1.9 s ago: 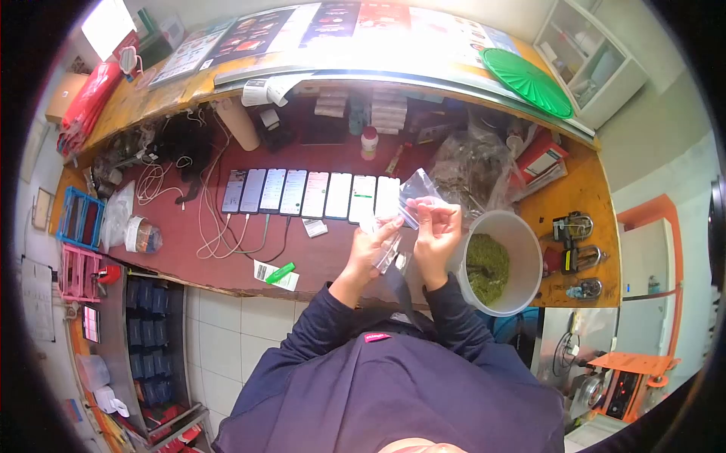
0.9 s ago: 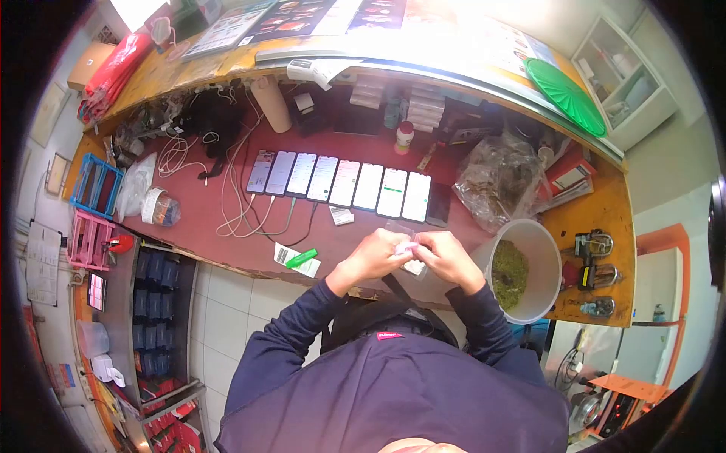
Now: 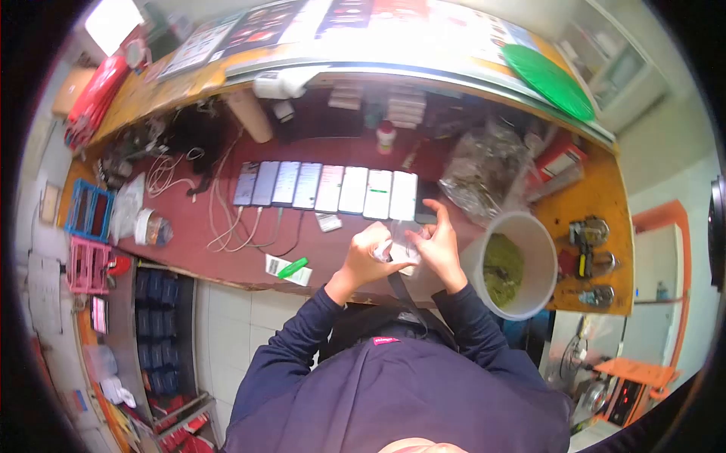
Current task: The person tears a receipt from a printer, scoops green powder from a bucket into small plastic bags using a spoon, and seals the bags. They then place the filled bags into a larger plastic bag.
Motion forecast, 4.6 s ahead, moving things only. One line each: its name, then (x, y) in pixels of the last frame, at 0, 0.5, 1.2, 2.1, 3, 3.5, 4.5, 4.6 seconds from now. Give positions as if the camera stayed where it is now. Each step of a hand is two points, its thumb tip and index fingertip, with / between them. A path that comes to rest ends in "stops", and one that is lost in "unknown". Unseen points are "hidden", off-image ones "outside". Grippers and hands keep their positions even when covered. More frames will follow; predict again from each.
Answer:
bunch of empty small plastic bags: (382, 249) (283, 235) hidden (227, 158) (275, 176) (392, 224) (333, 239) (333, 241)
small clear zip bag: (403, 245) (286, 232) hidden (238, 171) (308, 211) hidden hidden hidden
white printed receipt: (282, 110) (282, 110) (284, 111) (266, 146) (361, 178) (419, 244) (367, 234) (365, 239)
left hand: (414, 258)/(383, 249) (299, 237)/(287, 207) (259, 219)/(252, 208) (239, 142)/(247, 139) (304, 156)/(298, 160) (406, 239)/(403, 210) (336, 190)/(347, 199) (338, 197)/(348, 200)
right hand: (410, 230)/(428, 200) (288, 223)/(287, 196) (287, 118)/(290, 105) (258, 147)/(259, 126) (414, 205)/(408, 211) (412, 232)/(420, 228) (378, 233)/(366, 221) (372, 241)/(363, 226)

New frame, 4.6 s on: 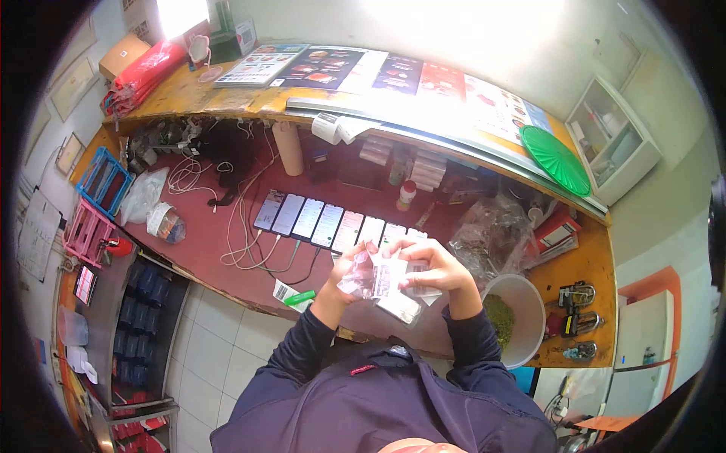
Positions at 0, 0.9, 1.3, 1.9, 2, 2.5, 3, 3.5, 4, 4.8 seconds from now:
bunch of empty small plastic bags: (357, 275) (292, 288) (291, 290) (297, 297) (305, 296) (364, 282) (438, 319) (476, 306) (443, 285) (436, 292)
small clear zip bag: hidden hidden hidden hidden hidden (371, 284) (448, 321) (489, 310) (458, 288) (453, 296)
white printed receipt: (388, 277) (427, 155) (419, 144) (409, 143) stops
small white receipt stub: (423, 290) (423, 190) (435, 248) (442, 296) (443, 291) (438, 281) stops
left hand: (368, 238)/(377, 243) (290, 254)/(298, 256) (291, 254)/(299, 260) (294, 261)/(304, 265) (302, 261)/(314, 265) (384, 288)/(383, 267) (451, 339)/(456, 322) (493, 326)/(495, 308) (462, 298)/(460, 275) (458, 303)/(457, 279)
right hand: (401, 277)/(394, 264) (435, 155)/(436, 138) (417, 138)/(424, 130) (446, 292)/(444, 286) (448, 292)/(448, 285) (429, 272)/(434, 260) (458, 334)/(458, 326) (506, 327)/(502, 323) (486, 320)/(493, 332) (491, 328)/(487, 325)

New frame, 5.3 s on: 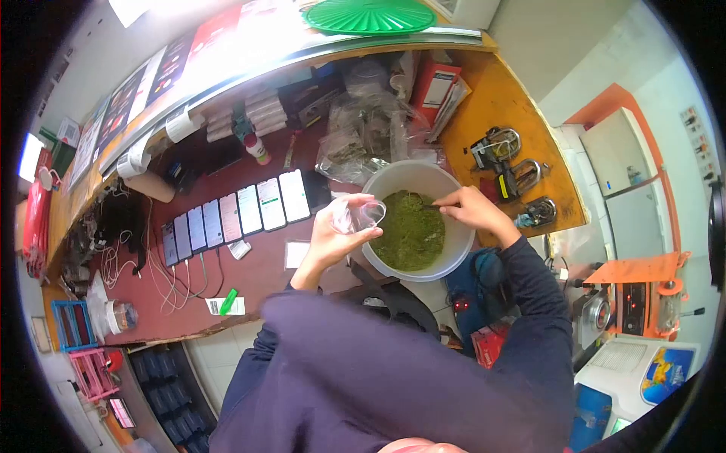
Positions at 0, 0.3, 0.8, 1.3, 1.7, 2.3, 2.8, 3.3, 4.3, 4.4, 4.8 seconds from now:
bunch of empty small plastic bags: (343, 217) (380, 202) (405, 194) (392, 186) (384, 188) (377, 190) (387, 200) (380, 205) (271, 203) (267, 205) (303, 210)
small clear zip bag: (369, 215) (402, 204) (423, 201) (414, 216) (417, 208) (417, 202) (426, 216) (409, 219) hidden hidden hidden
small clear zip bag: hidden hidden hidden hidden hidden hidden hidden hidden (311, 201) (313, 192) (338, 218)
dark spoon: (422, 205) (439, 197) (448, 183) (400, 240) stops
left hand: (379, 230)/(369, 195) (410, 215)/(403, 183) (435, 205)/(424, 175) (419, 194)/(412, 189) (414, 188)/(413, 189) (407, 185)/(406, 184) (416, 198)/(414, 197) (410, 204)/(407, 203) (291, 180)/(290, 176) (287, 184)/(286, 182) (329, 219)/(327, 214)
right hand: (443, 209)/(436, 201) (466, 206)/(457, 197) (475, 198)/(467, 183) (427, 206)/(424, 203) (439, 200)/(434, 201) (440, 194)/(441, 193) (444, 205)/(439, 206) (418, 207)/(416, 208) (321, 176)/(320, 175) (326, 177)/(326, 173) (326, 185)/(330, 171)

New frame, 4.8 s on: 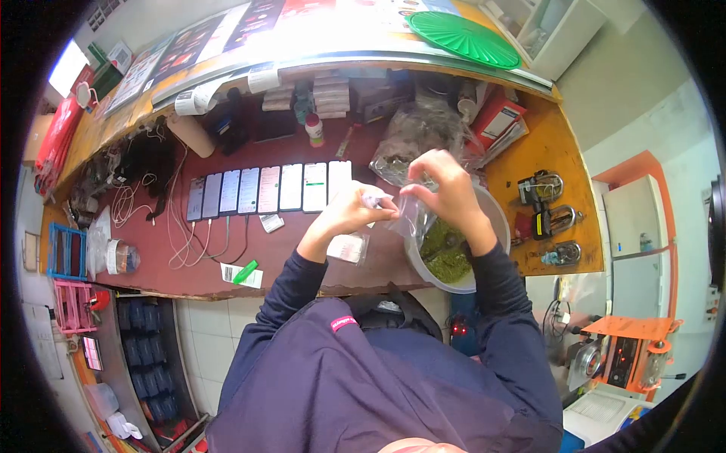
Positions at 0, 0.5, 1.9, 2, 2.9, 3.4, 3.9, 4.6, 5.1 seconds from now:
bunch of empty small plastic bags: (372, 199) (390, 206) (337, 207) (339, 208) (410, 207) (465, 208) (438, 197) (397, 204) (381, 206)
small clear zip bag: (408, 215) (408, 207) (358, 196) (362, 197) (435, 210) (478, 215) (473, 225) (443, 220) (415, 225)
dark spoon: (445, 246) (445, 246) (458, 226) (455, 221) (475, 225) (505, 214) (449, 244) stops
left hand: (396, 214)/(393, 209) (407, 214)/(399, 210) (365, 206)/(342, 209) (367, 206)/(345, 210) (436, 220)/(413, 209) (484, 222)/(474, 206) (469, 207)/(448, 200) (435, 203)/(407, 204) (415, 208)/(387, 203)
right hand: (409, 182)/(419, 171) (416, 210)/(417, 206) (458, 234)/(460, 234) (455, 226)/(455, 225) (501, 233)/(494, 224) (525, 231)/(524, 218) (489, 222)/(482, 225) (459, 218)/(455, 223) (424, 213)/(423, 215)

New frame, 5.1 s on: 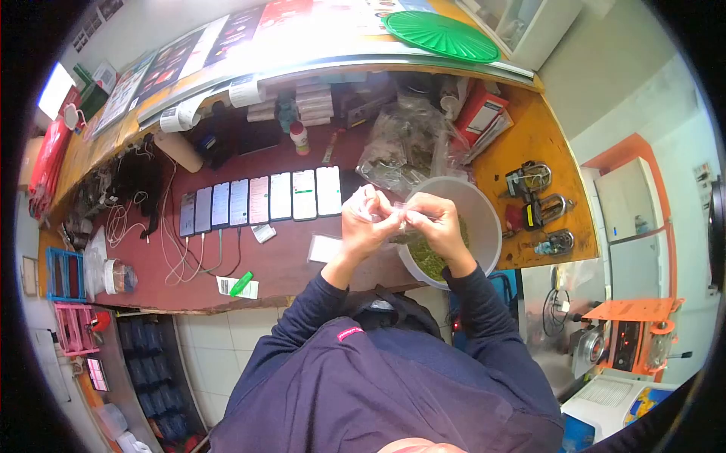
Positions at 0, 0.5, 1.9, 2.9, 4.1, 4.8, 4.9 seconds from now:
bunch of empty small plastic bags: (366, 210) (317, 205) (368, 227) (382, 217) (332, 213) (352, 207) (353, 205)
small clear zip bag: (402, 225) (409, 143) hidden hidden hidden hidden hidden
small clear zip bag: hidden hidden (399, 189) (420, 191) (357, 200) (378, 198) (381, 198)
dark spoon: (440, 242) (440, 242) hidden hidden (446, 226) (426, 247) (426, 244)
left hand: (401, 209)/(372, 206) (323, 185)/(324, 188) (384, 202)/(384, 201) (424, 213)/(413, 209) (362, 211)/(338, 216) (385, 208)/(356, 211) (387, 208)/(358, 209)
right hand: (410, 214)/(409, 215) (424, 131)/(427, 129) (412, 178)/(422, 181) (420, 200)/(434, 176) (465, 236)/(457, 233) (442, 245)/(434, 242) (441, 241)/(431, 238)

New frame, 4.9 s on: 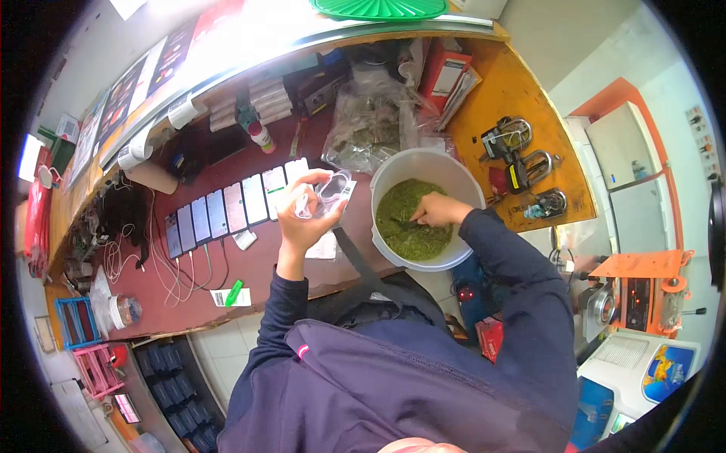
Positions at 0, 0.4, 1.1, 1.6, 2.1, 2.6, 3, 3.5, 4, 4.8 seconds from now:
bunch of empty small plastic bags: (304, 204) (338, 197) (409, 178) (381, 176) (352, 189) (327, 199) (307, 204) (274, 216) (260, 220) (273, 212)
small clear zip bag: (332, 190) (366, 190) (429, 194) (416, 215) (401, 217) (386, 222) (356, 235) (325, 239) (312, 234) (316, 235)
dark spoon: (408, 222) (421, 199) (465, 164) (412, 239) stops
left hand: (342, 199)/(310, 207) (373, 199)/(343, 201) (443, 188)/(412, 183) (419, 185)/(388, 183) (394, 187)/(360, 193) (377, 198)/(335, 202) (358, 202)/(319, 205) (321, 205)/(283, 218) (307, 207)/(272, 219) (317, 209)/(280, 215)
right hand: (420, 218)/(410, 216) (452, 206)/(441, 198) (499, 194)/(494, 175) (441, 193)/(434, 189) (427, 194)/(421, 195) (414, 201)/(416, 204) (363, 205)/(367, 202) (336, 206)/(334, 203) (329, 206)/(331, 205) (322, 209)/(320, 199)

